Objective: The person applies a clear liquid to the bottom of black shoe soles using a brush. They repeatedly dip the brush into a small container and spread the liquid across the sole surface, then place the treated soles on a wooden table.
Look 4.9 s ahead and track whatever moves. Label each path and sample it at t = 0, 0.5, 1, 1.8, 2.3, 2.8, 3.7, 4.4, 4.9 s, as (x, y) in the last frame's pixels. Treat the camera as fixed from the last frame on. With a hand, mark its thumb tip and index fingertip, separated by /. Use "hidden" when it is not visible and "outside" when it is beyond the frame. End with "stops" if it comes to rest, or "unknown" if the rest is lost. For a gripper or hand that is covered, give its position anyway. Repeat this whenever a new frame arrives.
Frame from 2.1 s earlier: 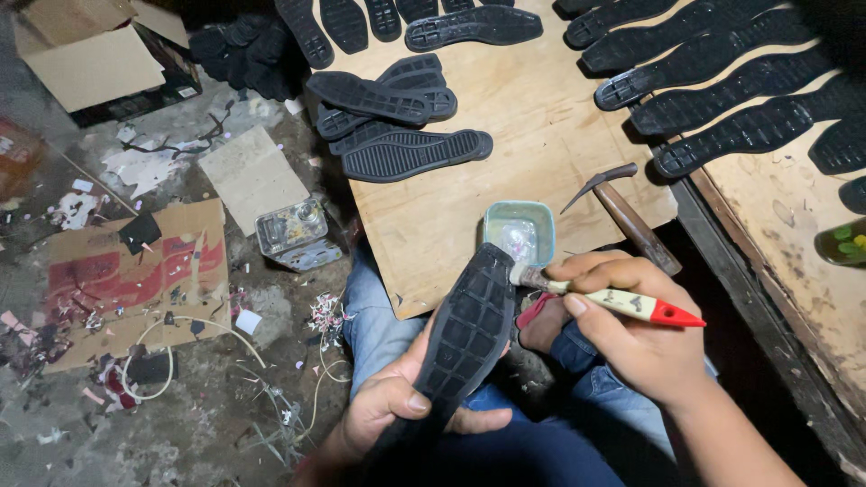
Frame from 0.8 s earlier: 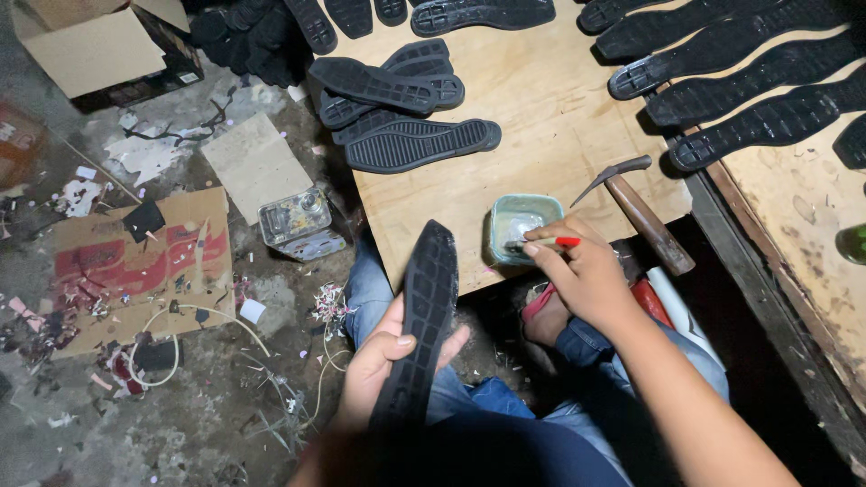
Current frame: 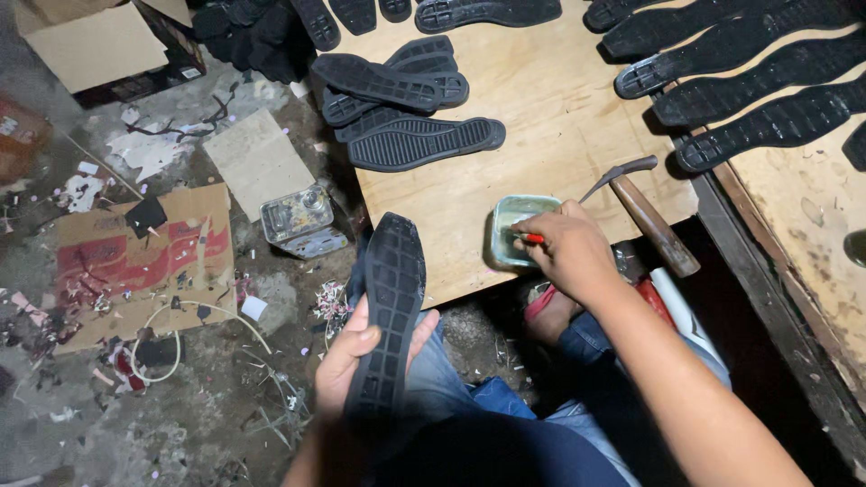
black rubber shoe sole: (387, 318) (401, 312) (456, 284) (431, 263) (417, 281) (454, 285) (457, 330) (479, 341) (456, 313)
cream brush with red tip: (525, 235) (572, 245) (540, 238) (599, 228) (609, 225) (622, 233) (629, 341) (603, 341) (666, 312)
small light blue plastic container: (526, 230) (543, 249) (527, 244) (530, 233) (529, 230) (527, 266) (530, 238) stops
left hand: (372, 331)/(395, 269) (380, 327)/(405, 250) (449, 292)/(440, 233) (428, 267)/(411, 209) (413, 293)/(406, 228) (450, 297)/(438, 235) (427, 365)/(464, 256) (453, 386)/(487, 262) (444, 338)/(469, 250)
right hand: (521, 248)/(521, 231) (560, 255)/(562, 233) (538, 245)/(541, 231) (588, 244)/(594, 224) (614, 239)/(611, 217) (636, 243)/(626, 225) (611, 351)/(622, 331) (578, 355)/(582, 339) (663, 314)/(650, 287)

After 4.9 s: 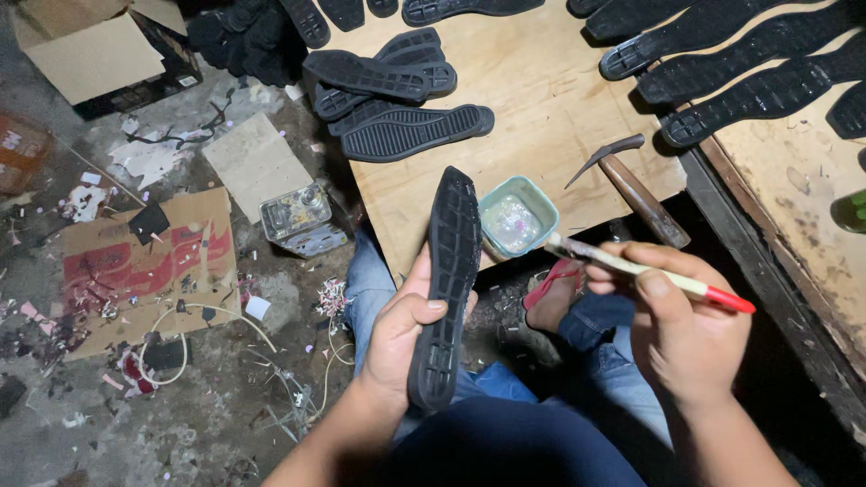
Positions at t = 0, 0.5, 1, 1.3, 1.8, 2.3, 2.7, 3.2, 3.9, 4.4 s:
black rubber shoe sole: (448, 287) (459, 277) (450, 265) (460, 267) (468, 275) (456, 252) (458, 238) (461, 228) (447, 222) (416, 234)
cream brush with red tip: (649, 275) (562, 284) (544, 330) (590, 315) (594, 327) (601, 348) (575, 350) (551, 373) (561, 384) (582, 292)
left hand: (437, 310)/(459, 228) (438, 297)/(456, 214) (436, 289)/(436, 204) (444, 293)/(444, 199) (447, 313)/(464, 200) (442, 282)/(461, 216) (444, 271)/(463, 203) (448, 254)/(457, 171) (434, 249)/(441, 165) (398, 249)/(417, 185)
right hand: (647, 277)/(634, 253) (615, 282)/(575, 262) (629, 322)/(556, 300) (650, 336)/(596, 304) (585, 332)/(576, 307) (584, 371)/(571, 340) (554, 373)/(555, 342) (535, 392)/(531, 358) (538, 404)/(527, 369) (573, 302)/(569, 279)

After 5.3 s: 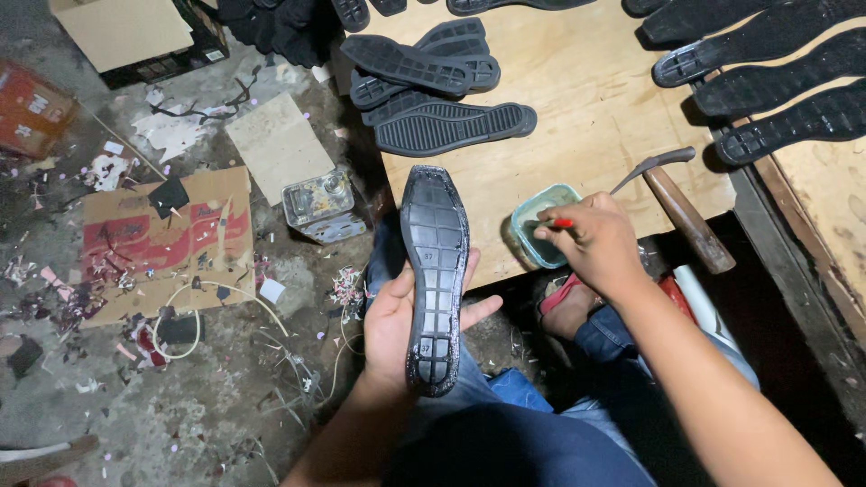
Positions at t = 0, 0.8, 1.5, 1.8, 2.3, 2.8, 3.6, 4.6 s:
black rubber shoe sole: (436, 279) (483, 288) (502, 272) (530, 297) (510, 323) (520, 319) (504, 314) (483, 256)
cream brush with red tip: (548, 223) (650, 296) (581, 400) (613, 345) (629, 328) (587, 333) (617, 310) (553, 389)
left hand: (408, 268)/(438, 234) (413, 266)/(479, 226) (438, 271)/(488, 202) (444, 281)/(531, 231) (413, 277)/(529, 240) (435, 283)/(528, 251) (428, 294)/(517, 250) (410, 215)/(486, 185)
right hand: (541, 233)/(547, 217) (644, 283)/(636, 280) (552, 387)/(561, 379) (585, 349)/(594, 333) (602, 335)/(615, 305) (558, 333)/(565, 310) (602, 298)/(605, 282) (522, 408)/(520, 378)

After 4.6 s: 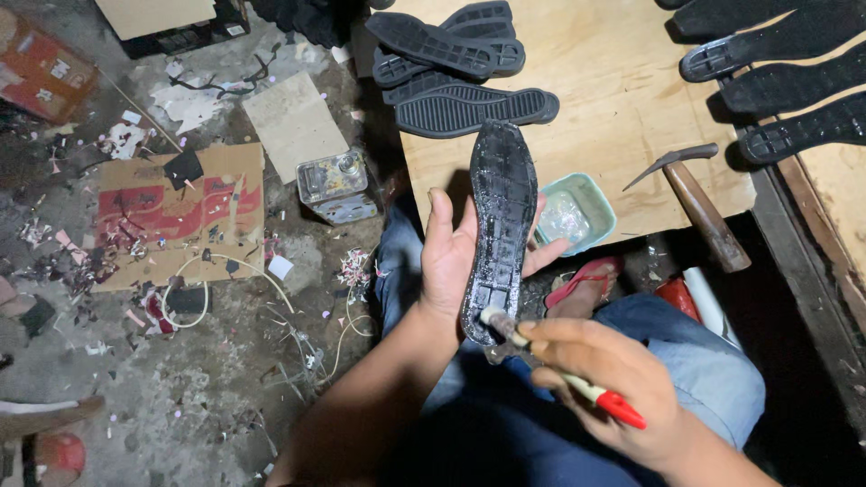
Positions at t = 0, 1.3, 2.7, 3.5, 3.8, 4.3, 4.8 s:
black rubber shoe sole: (499, 237) (496, 243) (513, 326) (478, 287) (503, 261) (653, 67) (646, 67)
cream brush with red tip: (563, 369) (591, 349) (635, 290) (553, 367) (566, 332) (690, 110) (679, 118)
left hand: (429, 191)/(506, 166) (424, 215)/(506, 180) (461, 325)/(540, 264) (446, 255)/(481, 224) (514, 254)/(483, 195) (486, 233)/(482, 220) (488, 170)/(486, 132)
right hand: (530, 387)/(531, 356) (582, 339)/(587, 319) (635, 286)/(636, 263) (525, 415)/(548, 315) (527, 366)/(574, 282) (643, 112)/(700, 83) (658, 121)/(670, 107)

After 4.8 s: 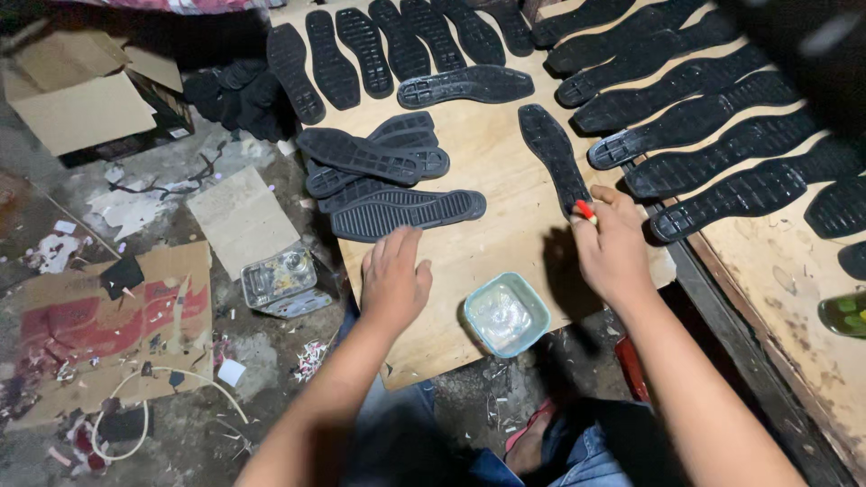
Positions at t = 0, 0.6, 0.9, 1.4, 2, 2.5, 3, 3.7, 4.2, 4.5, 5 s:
black rubber shoe sole: (407, 212) (407, 212) (407, 212) (407, 214) (361, 377) outside outside outside outside outside outside
cream brush with red tip: (589, 215) (508, 309) (516, 310) (577, 329) (580, 346) (606, 425) outside (646, 486) outside (648, 484) outside
left hand: (426, 269)/(419, 235) (506, 360)/(453, 294) (506, 361)/(453, 287) (435, 237)/(429, 190) (323, 337)/(369, 322) outside/(456, 387) outside/(485, 402) outside/(488, 437) outside/(478, 436) outside/(462, 432) outside/(457, 417)
right hand: (571, 219)/(579, 204) (509, 322)/(500, 303) (516, 319)/(515, 306) (580, 333)/(576, 316) (583, 343)/(564, 344) (604, 432)/(590, 404) outside (615, 480)/(628, 452) outside/(608, 472) (609, 482)/(611, 462) outside

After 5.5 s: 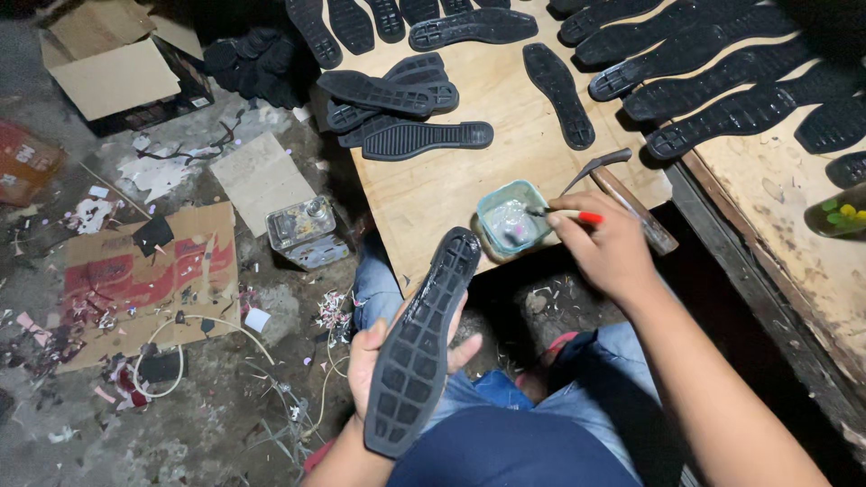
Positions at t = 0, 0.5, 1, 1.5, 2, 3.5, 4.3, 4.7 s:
black rubber shoe sole: (421, 341) (418, 325) (429, 311) (425, 301) (436, 269) (469, 305) (469, 270) (465, 246)
cream brush with red tip: (564, 214) (530, 215) (583, 234) (551, 214) (534, 233) (580, 306) (574, 338) (570, 379)
small light blue plastic container: (514, 218) (514, 220) (520, 247) (508, 243) (501, 237) (495, 227) stops
left hand: (380, 327)/(443, 281) (377, 321)/(439, 276) (382, 317)/(449, 259) (391, 308)/(440, 252) (414, 274)/(418, 224) (417, 326)/(483, 249) (417, 284)/(474, 214) (420, 260)/(462, 188)
right hand: (553, 222)/(554, 209) (516, 222)/(521, 210) (580, 234)/(569, 224) (550, 215)/(539, 210) (532, 231)/(523, 226) (561, 323)/(558, 304) (552, 354)/(552, 333) (543, 392)/(543, 368)

